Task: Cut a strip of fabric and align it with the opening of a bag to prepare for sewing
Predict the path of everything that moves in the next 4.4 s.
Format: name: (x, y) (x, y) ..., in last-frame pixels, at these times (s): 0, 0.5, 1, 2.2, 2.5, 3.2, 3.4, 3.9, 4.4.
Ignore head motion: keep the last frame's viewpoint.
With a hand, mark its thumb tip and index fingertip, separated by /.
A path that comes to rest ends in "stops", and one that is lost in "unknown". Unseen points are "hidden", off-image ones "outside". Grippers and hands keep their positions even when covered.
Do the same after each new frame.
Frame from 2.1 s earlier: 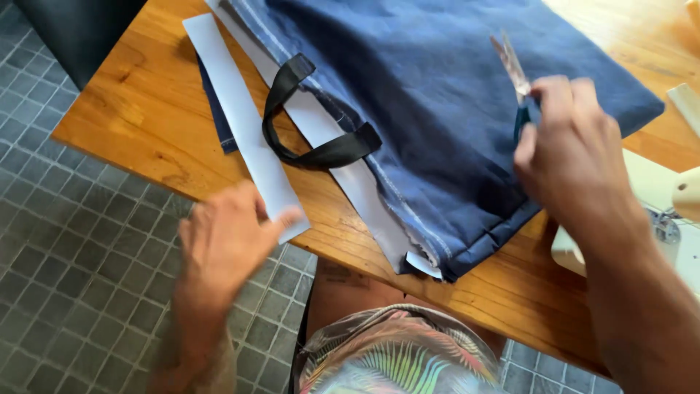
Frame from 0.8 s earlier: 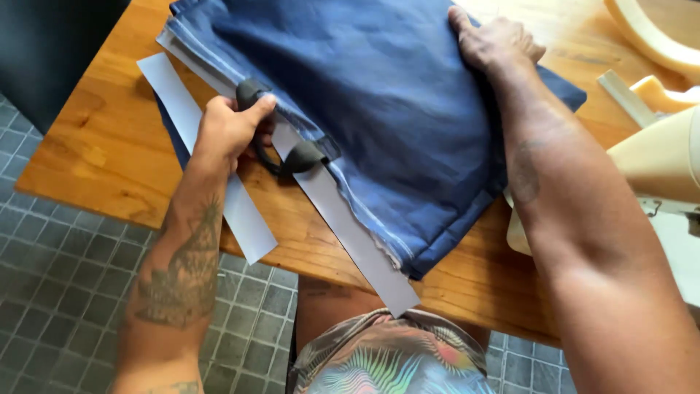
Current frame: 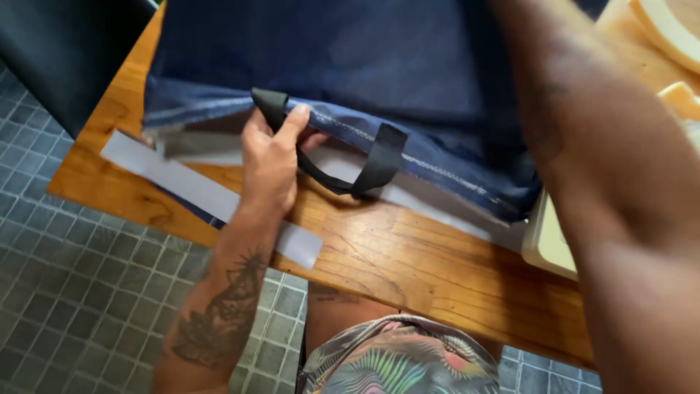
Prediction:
navy bag with black handles: (350, 60) (355, 96) (351, 100) (348, 93) (353, 94) (359, 77) stops
navy and gray fabric strip: (202, 192) (167, 194) (229, 254) (370, 244) (366, 227) (371, 199) (357, 201) (339, 198) (337, 198)
left hand: (307, 104)/(297, 101) (258, 201)/(265, 214) (221, 257)/(241, 234) (295, 237)/(290, 180) (266, 273)/(278, 161) (209, 174)/(237, 178) (195, 194)/(201, 186) (190, 190)/(179, 181) (187, 196)/(198, 184)

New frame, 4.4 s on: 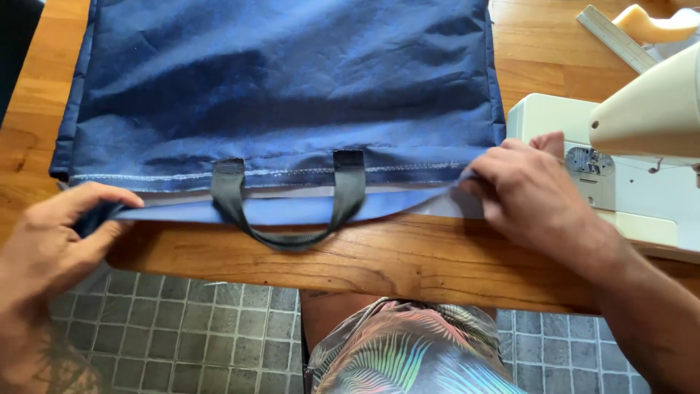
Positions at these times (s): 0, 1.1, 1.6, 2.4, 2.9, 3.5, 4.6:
navy and gray fabric strip: (279, 211) (253, 163) (246, 148) (237, 131) (269, 122) (259, 120) (250, 125)
right hand: (478, 193)/(470, 184) (495, 184)/(474, 175) (448, 194)/(436, 173) (451, 195)/(451, 181) (485, 189)/(482, 195) (442, 190)/(452, 193) (471, 146)/(480, 152)

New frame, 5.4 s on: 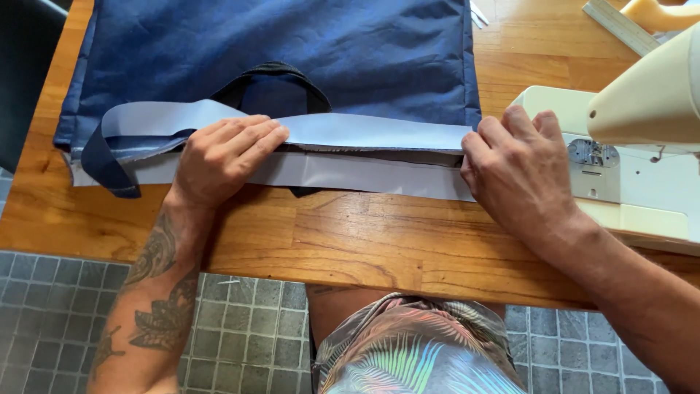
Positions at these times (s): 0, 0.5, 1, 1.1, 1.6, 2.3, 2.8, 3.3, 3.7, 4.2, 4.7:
navy bag with black handles: (279, 46) (279, 34) (282, 37) (282, 37) (284, 39) (280, 36) (280, 33) (281, 35) (263, 63) (229, 97) (270, 135)
navy and gray fabric strip: (252, 120) (269, 125) (268, 111) (269, 109) (267, 114) (275, 115) (276, 113) (275, 117) (299, 156) (301, 158) (407, 208)
left hand: (274, 133)/(285, 132) (254, 131)/(268, 132) (298, 139)/(295, 122) (287, 124)/(295, 122) (287, 127)/(290, 127) (285, 136)/(295, 132) (278, 135)/(292, 128) (281, 141)/(291, 131) (292, 175)/(305, 167) (291, 183)/(289, 173) (377, 257)/(373, 256)
right hand: (468, 152)/(480, 150) (485, 113)/(483, 130) (498, 127)/(496, 123) (495, 134)/(496, 125) (457, 127)/(465, 138) (460, 116)/(472, 128) (470, 118)/(481, 129) (483, 120)/(490, 129) (501, 96)/(501, 114) (476, 58)/(474, 60) (496, 121)/(495, 76)

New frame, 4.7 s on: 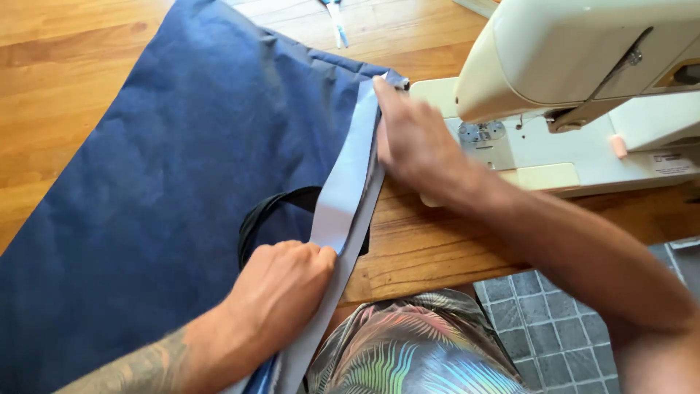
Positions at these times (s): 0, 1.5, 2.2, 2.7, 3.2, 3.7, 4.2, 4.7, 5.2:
navy bag with black handles: (180, 192) (215, 166) (220, 172) (192, 176) (281, 314) (321, 294) (305, 280) (320, 283) (335, 304)
navy and gray fabric strip: (330, 224) (328, 205) (341, 197) (325, 199) (397, 224) (424, 237) (438, 238) (474, 240) (488, 256)
left hand: (317, 278)/(313, 278) (338, 80)/(351, 75) outside unknown
right hand: (387, 124)/(375, 83) (326, 202)/(344, 224) (332, 217)/(329, 227) (342, 280)/(341, 272) (516, 324)/(527, 317) (520, 362)/(523, 332) outside/(483, 352) (492, 392)/(502, 376) outside/(573, 255)

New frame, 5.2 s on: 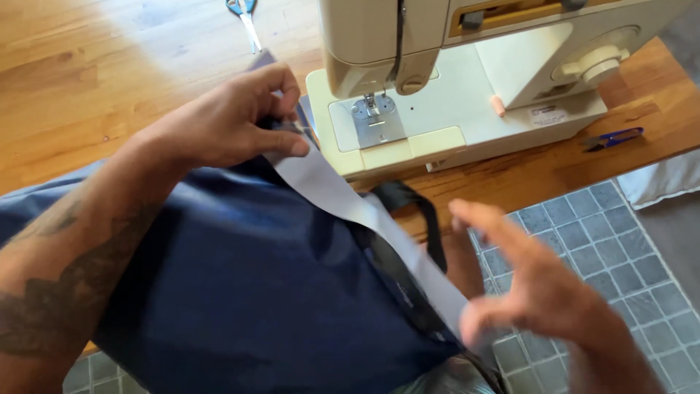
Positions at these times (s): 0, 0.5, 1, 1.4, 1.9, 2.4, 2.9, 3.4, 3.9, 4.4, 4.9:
navy bag with black handles: (230, 279) (243, 274) (215, 273) (177, 279) (170, 292) (190, 281) (216, 258) (238, 262) (240, 257) (236, 254) (240, 261)
navy and gray fabric strip: (377, 219) (354, 202) (289, 175) (269, 162) (291, 185) (321, 183) (343, 205) (357, 204) (362, 201) (352, 206) (355, 206)
left hand: (307, 149)/(284, 114) (331, 155)/(326, 105) (260, 110)/(258, 115) (249, 80)/(243, 74) (254, 129)/(265, 102) (262, 90)/(263, 78) (283, 88)/(284, 83) (327, 110)/(327, 106) (330, 109)/(329, 108) (334, 112)/(325, 115) (326, 116)/(326, 112)
right hand: (462, 341)/(456, 209) (336, 168)/(343, 162) (282, 162)/(288, 162) (270, 132)/(286, 136) (286, 147)/(298, 138) (328, 183)/(341, 195) (334, 216)/(360, 224) (358, 226)/(364, 224) (366, 225)/(369, 226) (352, 229)/(361, 213) (362, 221)/(365, 228)

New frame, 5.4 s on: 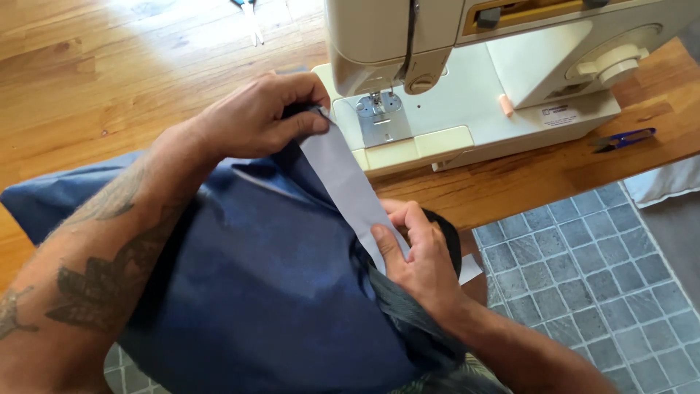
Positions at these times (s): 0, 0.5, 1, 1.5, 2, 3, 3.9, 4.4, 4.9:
navy bag with black handles: (241, 279) (246, 289) (249, 277) (244, 275) (252, 265) (248, 277) (249, 270) stops
navy and gray fabric strip: (366, 213) (393, 223) (384, 221) (378, 217) (383, 211) (391, 237) stops
left hand: (326, 123)/(324, 118) (364, 141)/(360, 127) (347, 139)/(360, 122) (357, 126)/(349, 116) (361, 120)/(351, 113) (359, 156)/(360, 148) (374, 137)/(358, 147) (366, 140)/(357, 140) (363, 156)/(364, 149)
right hand: (376, 225)/(389, 233) (403, 239)/(407, 249) (393, 244)/(399, 256) (389, 242)/(390, 253) (390, 235)/(396, 245) (369, 174)/(377, 154) (372, 151)/(381, 148) stops

